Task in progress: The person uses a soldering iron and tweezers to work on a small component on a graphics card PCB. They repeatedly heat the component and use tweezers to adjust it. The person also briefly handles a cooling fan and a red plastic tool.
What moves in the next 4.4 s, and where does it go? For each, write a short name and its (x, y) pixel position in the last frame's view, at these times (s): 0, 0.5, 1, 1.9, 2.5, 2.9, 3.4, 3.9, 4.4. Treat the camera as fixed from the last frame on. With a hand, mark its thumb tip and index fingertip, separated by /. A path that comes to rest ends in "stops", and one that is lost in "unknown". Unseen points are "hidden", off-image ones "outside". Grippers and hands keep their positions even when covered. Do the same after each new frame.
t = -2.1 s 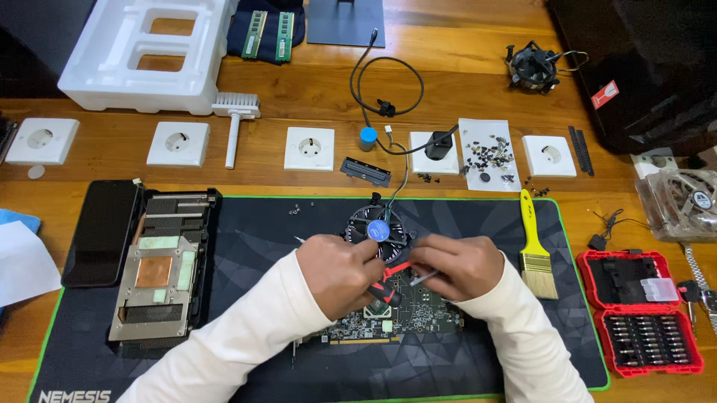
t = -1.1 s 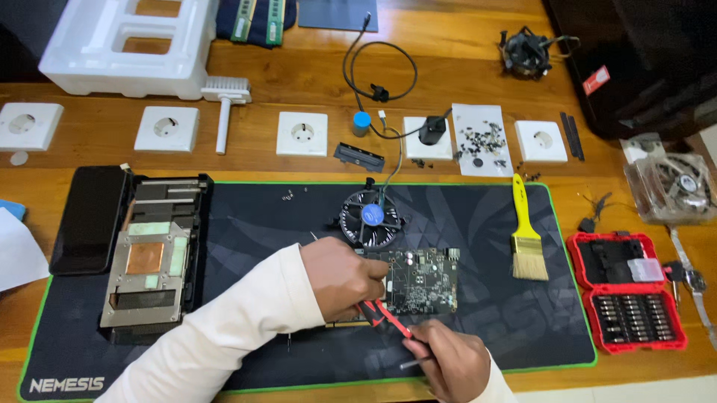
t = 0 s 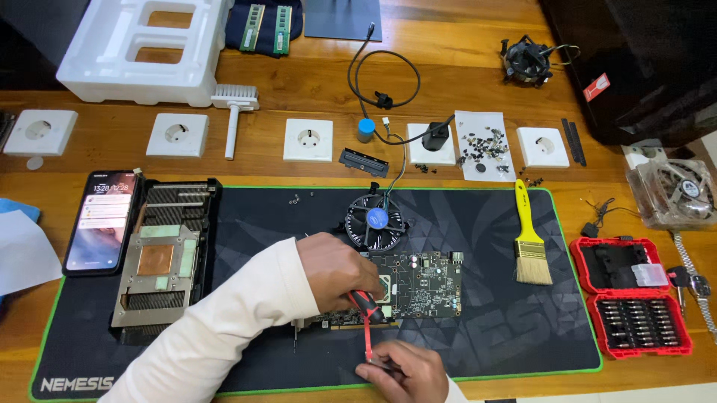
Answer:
red plastic magnifying glass: (366, 327) (360, 311) (361, 303) (364, 296) (360, 295) (360, 302) (368, 308) (364, 324) (381, 300)
red and black screwdriver: (358, 298) (350, 276) (328, 243) (331, 244) (331, 244) (335, 250) (341, 264) (332, 369) (344, 321)
thin metal pry tool: (383, 364) (381, 351) (379, 347) (376, 335) (372, 333) (372, 344) (392, 358) (388, 368) (400, 345)
left hand: (360, 305)/(379, 298) (351, 279)/(372, 270) (327, 244)/(321, 240) (328, 243)/(320, 241) (329, 244)/(322, 241) (337, 250)/(331, 253) (337, 267)/(344, 260) (366, 365)/(370, 351) (381, 322)/(377, 329)
right hand: (360, 366)/(372, 363) (357, 356)/(367, 354) (354, 351)/(366, 349) (354, 340)/(365, 343) (350, 340)/(362, 341) (350, 347)/(360, 347) (358, 360)/(371, 360) (362, 378)/(375, 376) (373, 361)/(388, 355)

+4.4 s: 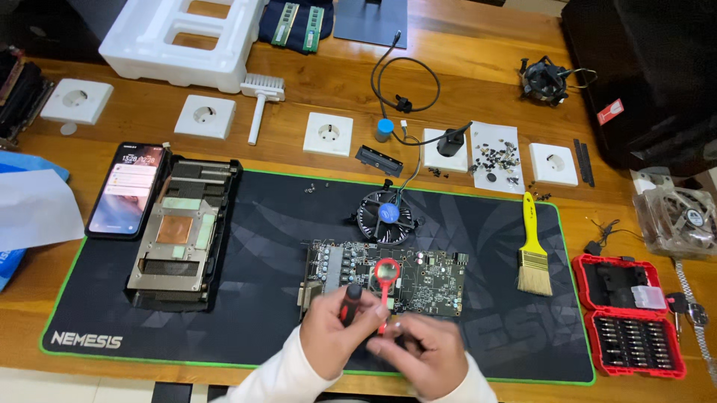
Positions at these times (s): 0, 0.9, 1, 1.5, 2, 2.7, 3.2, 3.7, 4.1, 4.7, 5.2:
red plastic magnifying glass: (385, 289) (384, 236) (386, 239) (385, 243) (392, 233) (367, 248) (373, 250) (367, 256) (359, 261) (355, 268) (353, 268)
red and black screwdriver: (348, 306) (351, 240) (352, 243) (351, 246) (319, 237) (297, 253) (281, 236) (278, 237) (279, 240) (285, 241) (300, 267)
thin metal pry tool: (400, 334) (410, 289) (411, 281) (418, 252) (429, 247) (399, 253) (407, 253) (397, 264) (382, 270) (371, 273) (371, 272)
left hand: (383, 310)/(379, 317) (372, 253)/(366, 261) (371, 253)/(365, 266) (371, 256)/(362, 263) (363, 248)/(364, 238) (327, 253)/(324, 246) (315, 235)/(314, 236) (300, 243)/(307, 238) (298, 245)/(304, 243) (290, 244)/(305, 242) (321, 282)/(327, 257)
right hand: (372, 346)/(387, 343) (394, 241)/(401, 221) (397, 240)/(399, 220) (395, 245)/(392, 227) (398, 239)/(404, 220) (379, 255)/(384, 242) (387, 258)/(390, 243) (379, 264)/(382, 249) (368, 272)/(375, 258) (360, 288)/(378, 264) (357, 287)/(378, 264)

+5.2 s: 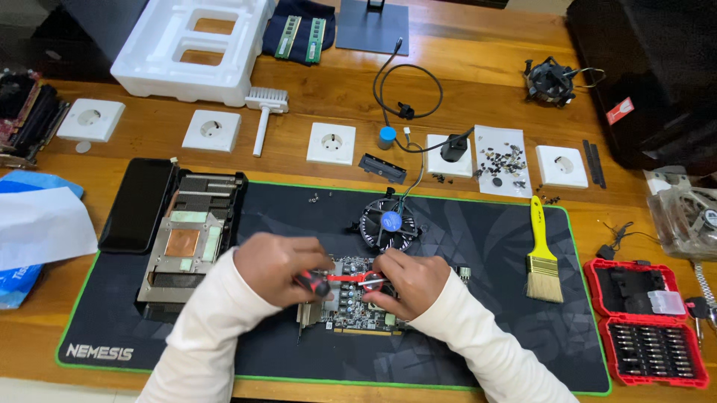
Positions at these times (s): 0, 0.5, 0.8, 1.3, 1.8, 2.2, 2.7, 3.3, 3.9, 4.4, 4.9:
red plastic magnifying glass: (357, 279) (354, 289) (356, 280) (354, 279) (354, 281) (354, 286) (354, 287) (351, 299) (355, 289) (383, 294) (361, 301)
red and black screwdriver: (305, 279) (317, 302) (319, 299) (318, 295) (313, 296) (309, 296) (306, 297) (310, 299) (316, 288) (322, 304) (308, 318)
thin metal pry tool: (375, 282) (455, 251) (469, 256) (481, 250) (480, 252) (476, 252) (469, 259) (471, 271) (463, 263) (473, 269) (473, 269)
graphics card circuit board: (381, 299) (381, 299) (381, 299) (381, 299) (381, 299) (381, 299) (378, 303) (376, 313) stops
left hand: (325, 293)/(331, 269) (334, 288)/(325, 285) (332, 283)/(320, 284) (336, 287)/(330, 278) (333, 285)/(328, 279) (331, 290)/(327, 282) (326, 287)/(321, 284) (323, 291)/(326, 284) (314, 290)/(332, 276) (351, 293)/(354, 287) (335, 304)/(336, 295)
right hand: (362, 298)/(383, 274) (435, 261)/(446, 252) (451, 263)/(460, 269) (461, 257)/(467, 259) (457, 263)/(462, 264) (456, 262)/(461, 265) (448, 273)/(460, 277) (450, 295)/(458, 285) (471, 271)/(468, 258) (442, 369)/(457, 288) (451, 353)/(463, 286)

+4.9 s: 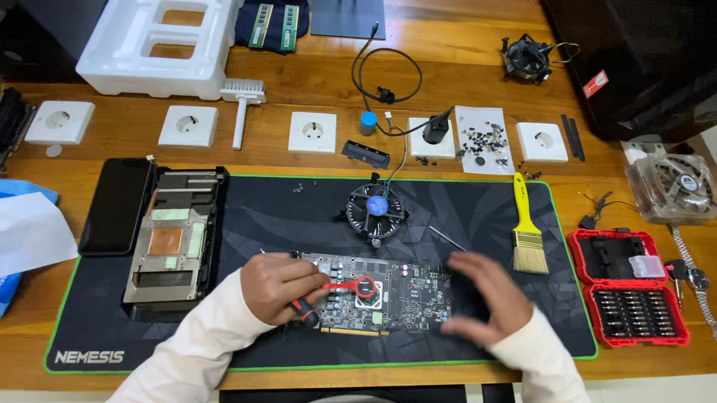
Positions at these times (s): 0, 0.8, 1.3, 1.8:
thin metal pry tool: (457, 245) (462, 255) (423, 243) (400, 245)
right hand: (443, 331)/(451, 264) (462, 244)/(459, 246) (426, 243)/(427, 232) (409, 247)/(412, 245)

